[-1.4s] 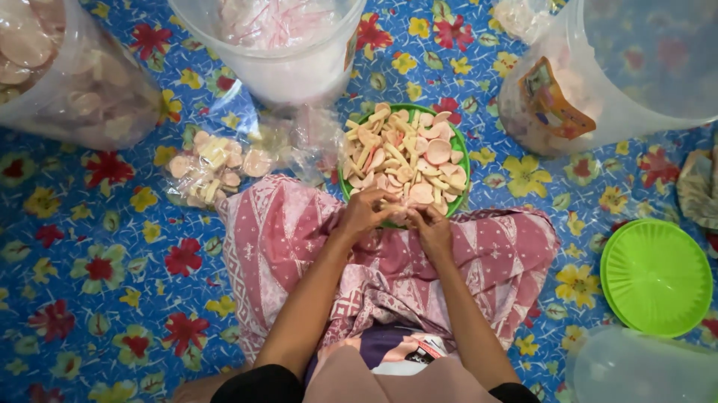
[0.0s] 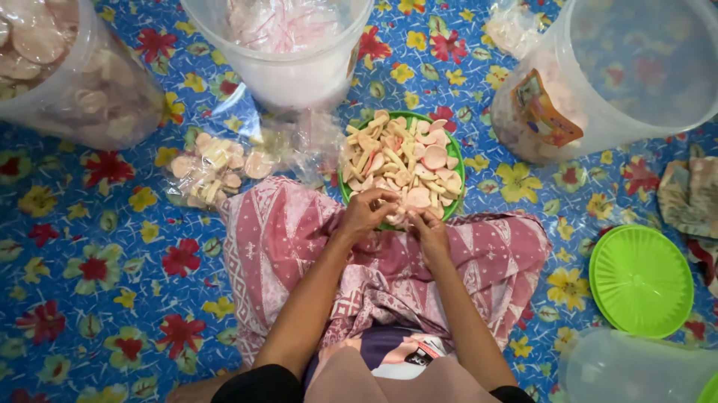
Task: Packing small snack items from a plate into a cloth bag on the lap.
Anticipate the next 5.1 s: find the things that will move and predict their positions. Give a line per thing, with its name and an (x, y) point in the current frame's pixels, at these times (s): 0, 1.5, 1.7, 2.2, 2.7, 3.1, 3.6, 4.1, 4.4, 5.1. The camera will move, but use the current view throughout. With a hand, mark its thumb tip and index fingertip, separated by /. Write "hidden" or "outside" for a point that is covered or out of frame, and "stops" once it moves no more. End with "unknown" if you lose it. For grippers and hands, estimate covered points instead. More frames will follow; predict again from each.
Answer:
first bunch of yellow snack sticks: hidden (425, 194) (423, 193) (420, 197) (414, 207) (410, 209) (408, 210) (399, 211) hidden hidden
left hand: (396, 203)/(397, 194) (388, 194)/(387, 184) (390, 195)/(390, 184) (391, 200)/(392, 183) (393, 208)/(394, 181) (393, 220)/(389, 180) (389, 215)/(390, 198) (393, 209)/(395, 203) (393, 203)/(395, 197) (392, 211)/(393, 188)
right hand: (410, 214)/(409, 211) (439, 202)/(442, 192) (438, 204)/(441, 194) (438, 204)/(441, 194) (431, 216)/(432, 206) (426, 215)/(428, 205) (422, 223)/(424, 212) (413, 213)/(416, 205) (396, 220)/(402, 205) (409, 217)/(409, 211)

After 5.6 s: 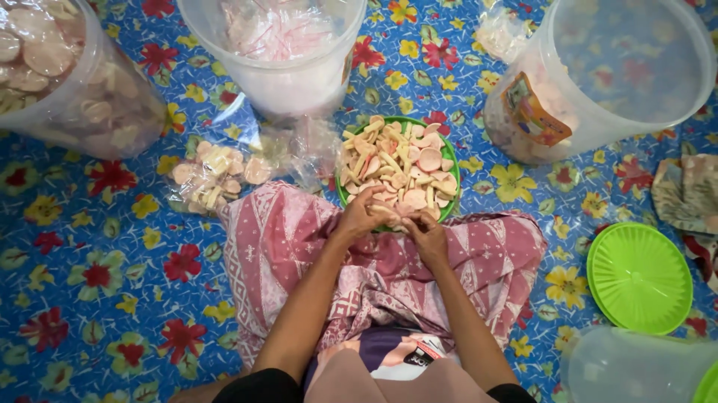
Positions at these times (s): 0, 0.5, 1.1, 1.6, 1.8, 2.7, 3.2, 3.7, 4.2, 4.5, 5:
small clear plastic bag: (393, 214) (387, 202) (369, 187) (384, 195) (384, 200) (391, 213) stops
second bunch of yellow snack sticks: hidden hidden (386, 169) (409, 197) (407, 201) (400, 208) (389, 206) hidden hidden hidden hidden
left hand: (391, 217)/(385, 185) (381, 200)/(379, 182) (360, 178)/(350, 165) (370, 187)/(356, 163) (375, 192)/(366, 167) (388, 208)/(385, 195) (393, 209)/(389, 197) (392, 202)/(391, 198) (393, 211)/(393, 201) (385, 208)/(387, 201) (387, 209)/(386, 198)
right hand: (402, 220)/(404, 216) (400, 205)/(400, 198) (389, 174)/(390, 165) (416, 201)/(417, 195) (416, 204)/(416, 199) (409, 212)/(411, 204) (398, 213)/(404, 200) (400, 210)/(405, 201) (407, 211)/(410, 208) (414, 209)/(417, 208) (403, 213)/(417, 202)

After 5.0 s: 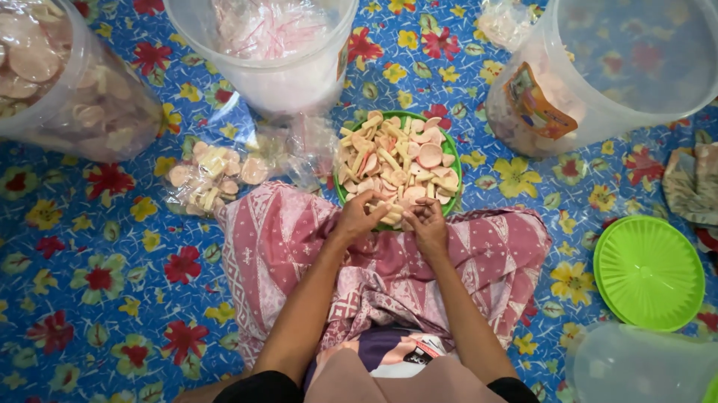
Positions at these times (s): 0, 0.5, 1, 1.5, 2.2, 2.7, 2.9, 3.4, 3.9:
small clear plastic bag: (392, 214) (392, 212) (391, 218) (388, 219) (300, 158) (214, 156) (217, 142) stops
small clear plastic bag: hidden hidden hidden hidden hidden hidden hidden (292, 143) (390, 202)
left hand: (388, 209)/(387, 198) (388, 203)/(387, 194) (393, 208)/(390, 197) (387, 207)/(384, 204) (286, 168)/(284, 170) (249, 164)/(240, 160) (279, 152)/(263, 142) (271, 139)/(269, 138) (373, 197)/(373, 191)
right hand: (405, 213)/(419, 201) (405, 209)/(421, 192) (403, 208)/(402, 208) (390, 219)/(391, 217) (397, 214)/(399, 204) (394, 212)/(394, 205) (393, 212)/(392, 206) (392, 210)/(391, 205) (416, 209)/(409, 205)

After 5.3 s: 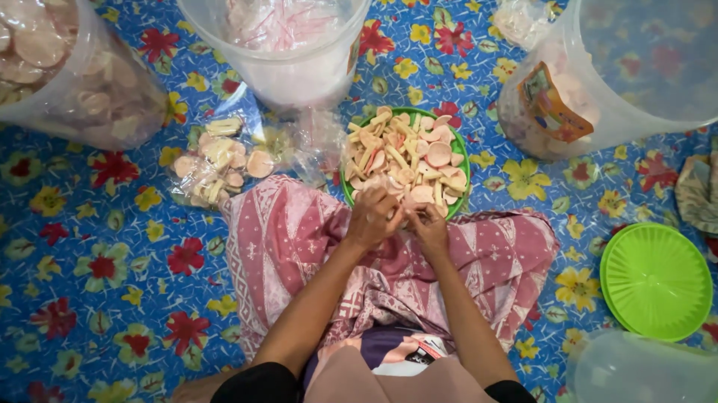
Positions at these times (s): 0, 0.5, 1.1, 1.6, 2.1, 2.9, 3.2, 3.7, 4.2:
small clear plastic bag: (402, 209) (403, 206) (397, 206) (386, 198) (350, 163) (389, 194) (388, 199) (387, 203) (392, 204)
left hand: (402, 207)/(395, 209) (400, 199)/(397, 194) (391, 207)/(390, 183) (374, 206)/(371, 182) (342, 171)/(331, 155) (371, 194)/(374, 178) (373, 200)/(379, 185) (371, 202)/(377, 190) (389, 212)/(388, 175)
right hand: (406, 211)/(410, 207) (415, 214)/(411, 202) (408, 216)/(412, 201) (401, 207)/(400, 197) (379, 178)/(372, 173) (414, 205)/(419, 188) (410, 209)/(414, 192) stops

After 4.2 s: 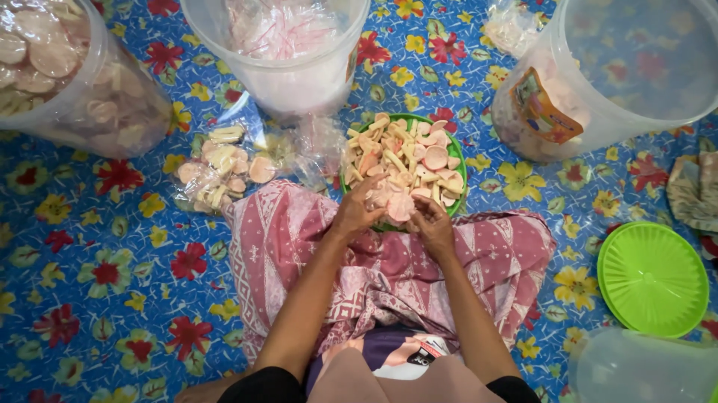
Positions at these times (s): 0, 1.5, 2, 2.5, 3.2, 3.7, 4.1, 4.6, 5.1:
small clear plastic bag: (390, 205) (387, 218) (383, 229) (393, 222) (386, 225) (385, 223) (354, 162) (226, 155) (226, 155)
round pink crackers: (399, 206) (393, 207) (385, 222) (396, 214) (386, 223) (386, 219) (350, 160) (227, 153) (227, 153)
left hand: (388, 212)/(386, 176) (383, 193)/(382, 193) (390, 200)/(388, 201) (392, 214)/(388, 204) (395, 201)/(392, 197) (392, 198)/(385, 196) (336, 170)/(334, 173) (281, 165)/(262, 161) (310, 177)/(308, 169)
right hand: (410, 210)/(415, 193) (406, 215)/(410, 196) (396, 228)/(398, 223) (411, 215)/(415, 218) (402, 215)/(408, 202) (401, 211)/(403, 215) (414, 206)/(411, 201) (410, 209)/(408, 203) (408, 208)/(408, 201)

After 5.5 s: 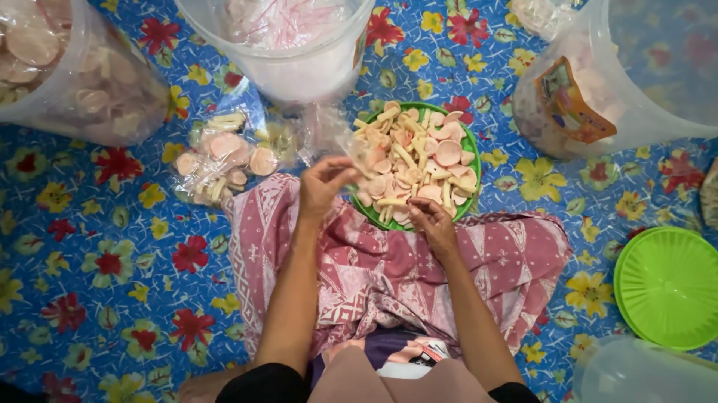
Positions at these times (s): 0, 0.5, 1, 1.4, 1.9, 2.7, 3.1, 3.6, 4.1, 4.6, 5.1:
small clear plastic bag: (357, 160) (400, 214) (399, 215) (395, 212) (391, 208) (405, 209) (405, 208) (399, 207) (406, 217) (407, 214) (399, 214)
left hand: (359, 175)/(353, 161) (401, 230)/(406, 188) (401, 222)/(392, 176) (389, 202)/(388, 199) (372, 191)/(368, 171) (403, 211)/(400, 209) (402, 204)/(394, 204) (383, 197)/(387, 187) (394, 221)/(395, 196) (399, 217)/(400, 195) (400, 209)/(399, 194)
right hand: (412, 210)/(412, 198) (425, 207)/(423, 206) (421, 216)/(421, 212) (407, 228)/(408, 218) (413, 213)/(413, 208) (409, 207)/(414, 210) (415, 214)/(411, 213) (418, 217)/(417, 216) (420, 227)/(414, 223) (418, 225)/(414, 224) (414, 218)/(409, 213)

